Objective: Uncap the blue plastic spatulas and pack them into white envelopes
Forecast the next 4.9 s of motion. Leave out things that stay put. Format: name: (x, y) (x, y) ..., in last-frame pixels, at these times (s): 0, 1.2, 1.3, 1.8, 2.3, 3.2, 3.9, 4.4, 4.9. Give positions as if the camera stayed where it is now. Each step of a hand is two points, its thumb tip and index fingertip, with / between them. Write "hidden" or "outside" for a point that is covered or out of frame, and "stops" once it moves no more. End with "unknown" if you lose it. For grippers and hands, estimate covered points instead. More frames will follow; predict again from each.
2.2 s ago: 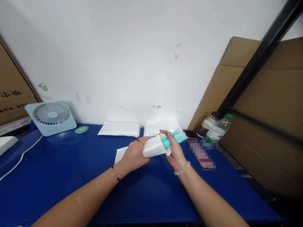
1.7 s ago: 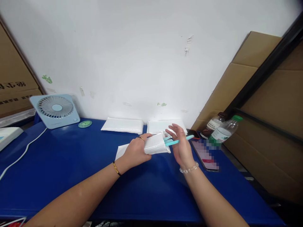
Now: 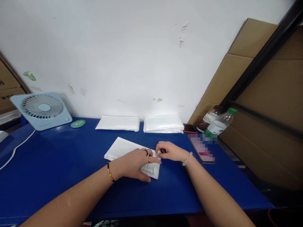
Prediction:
white padded envelope: (130, 153) (136, 136) (134, 133) (111, 123) (110, 122) (114, 122) stops
white padded envelope: (163, 122) (163, 122) (163, 122) (163, 122) (159, 125) (154, 149) (139, 133) (128, 132) (99, 114)
bunch of blue plastic spatulas: hidden hidden hidden hidden hidden hidden hidden (162, 167) (151, 161)
left hand: (149, 182)/(160, 163) (150, 142)/(151, 141) (148, 139)/(147, 138) (124, 124)/(122, 128) (121, 125)/(121, 126) (135, 155)/(143, 138) (117, 116)/(125, 116) (129, 124)/(133, 121) (111, 114)/(114, 108)
right hand: (159, 156)/(158, 155) (156, 140)/(155, 142) (157, 138)/(154, 141) (169, 140)/(162, 130) (164, 141)/(157, 130) (171, 129)/(168, 129) (160, 136)/(160, 138) (150, 142)/(150, 144) (150, 144)/(148, 145)

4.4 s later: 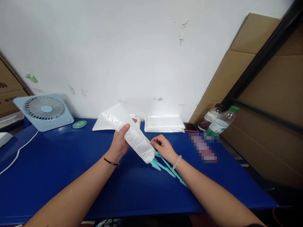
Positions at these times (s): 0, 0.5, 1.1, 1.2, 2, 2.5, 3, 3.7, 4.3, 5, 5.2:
white padded envelope: (129, 132) (100, 115) (87, 155) (92, 153) stops
bunch of blue plastic spatulas: (164, 166) (152, 160) (152, 160) (154, 161) (158, 150) (159, 144) (159, 148) (157, 150) stops
left hand: (130, 124)/(134, 121) (111, 114)/(114, 108) (130, 158)/(133, 131) (143, 169)/(150, 140) (159, 154)/(160, 143) (157, 147)/(158, 136) (153, 141)/(155, 135) (151, 140)/(152, 139) (148, 135)/(148, 138) (149, 138)/(149, 138) (148, 138)/(148, 139)
right hand: (151, 142)/(151, 144) (151, 143)/(149, 145) (178, 176)/(175, 166) (184, 185)/(181, 172) (171, 157)/(167, 144) (162, 147)/(159, 138) (164, 137)/(162, 136) (163, 139)/(164, 139) (167, 138)/(168, 138) (160, 137)/(159, 136) (160, 139)/(160, 138)

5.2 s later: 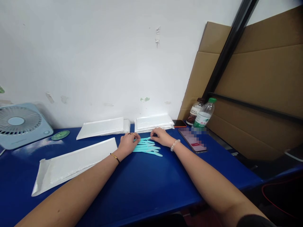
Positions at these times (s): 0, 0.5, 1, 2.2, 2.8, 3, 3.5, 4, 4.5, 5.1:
left hand: (139, 139)/(139, 140) (140, 139)/(139, 138) (144, 140)/(143, 142) (141, 139)/(140, 138) (145, 144)/(142, 146) (145, 141)/(143, 144) (141, 139)/(141, 139) (146, 146)/(144, 146) (145, 145)/(143, 146) (148, 147)/(144, 147)
right hand: (151, 138)/(152, 138) (154, 140)/(154, 140) (153, 139)/(155, 139) (157, 140)/(158, 140) (159, 143)/(159, 143) (159, 141)/(159, 140) (159, 138)/(158, 138) (154, 146)/(155, 144) (156, 143)/(156, 143) (153, 149)/(154, 148)

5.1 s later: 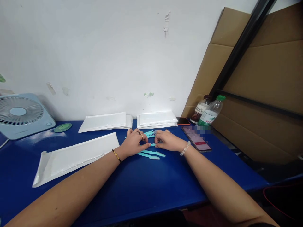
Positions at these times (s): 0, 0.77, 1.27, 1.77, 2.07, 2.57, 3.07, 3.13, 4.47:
blue plastic spatula: (147, 156) (147, 156) (147, 156) (142, 159) (144, 148) (142, 153) stops
blue plastic spatula: hidden hidden hidden hidden hidden (146, 132) (147, 131) (146, 132) (151, 156)
left hand: (150, 143)/(146, 143) (147, 138)/(146, 137) (145, 138)/(144, 138) (145, 137)/(147, 132) (150, 143)/(150, 146) (145, 135)/(144, 138) (144, 133)/(144, 137) (145, 133)/(144, 136) (151, 152)/(151, 149)
right hand: (156, 146)/(157, 145) (159, 154)/(160, 152) (161, 139)/(161, 138) (155, 159)/(156, 157) (157, 144)/(157, 144) (165, 128)/(165, 126) (161, 127)/(163, 130) (161, 126)/(163, 129) (163, 142)/(161, 140)

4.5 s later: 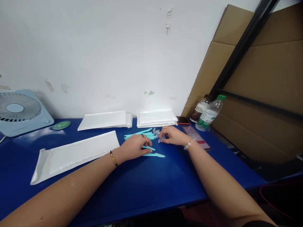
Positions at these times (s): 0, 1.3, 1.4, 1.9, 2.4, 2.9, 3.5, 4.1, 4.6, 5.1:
blue plastic spatula: hidden (144, 137) (144, 137) (146, 130) (145, 131) (145, 150) stops
left hand: (150, 151)/(150, 147) (142, 139)/(141, 137) (141, 138)/(140, 137) (140, 131)/(140, 132) (142, 133)/(141, 132) (141, 139)/(141, 138) (139, 139)/(138, 142) (137, 141)/(136, 143) stops
right hand: (162, 141)/(161, 139) (161, 138)/(158, 137) (161, 138)/(158, 137) (160, 131)/(160, 133) (158, 129)/(158, 130) (165, 137)/(161, 135) (159, 141)/(157, 138) (159, 140)/(159, 140) (155, 142)/(156, 141) (158, 142)/(156, 142)

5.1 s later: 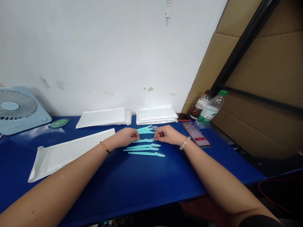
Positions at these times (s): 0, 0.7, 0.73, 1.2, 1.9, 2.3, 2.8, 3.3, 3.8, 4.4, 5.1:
blue plastic spatula: hidden hidden hidden (142, 133) (144, 127) (146, 128) (145, 128) (145, 141) stops
blue plastic spatula: hidden hidden hidden hidden hidden hidden hidden hidden (144, 132) (146, 127) (148, 127)
left hand: (138, 139)/(137, 141) (143, 141)/(142, 143) (142, 140)/(141, 142) (136, 133)/(136, 132) (137, 127)/(137, 130) (139, 128)/(139, 131) (139, 128)/(139, 131) (140, 135)/(140, 134) (138, 132)/(136, 136) (138, 131)/(138, 134) (141, 132)/(140, 135)
right hand: (158, 139)/(156, 139) (158, 142)/(157, 141) (158, 140)/(158, 139) (162, 136)/(160, 135) (161, 124)/(161, 124) (158, 127)/(158, 126) (159, 125)/(161, 125) (163, 129)/(160, 127) (164, 130)/(163, 129) (162, 121)/(165, 124) (158, 125)/(161, 128)

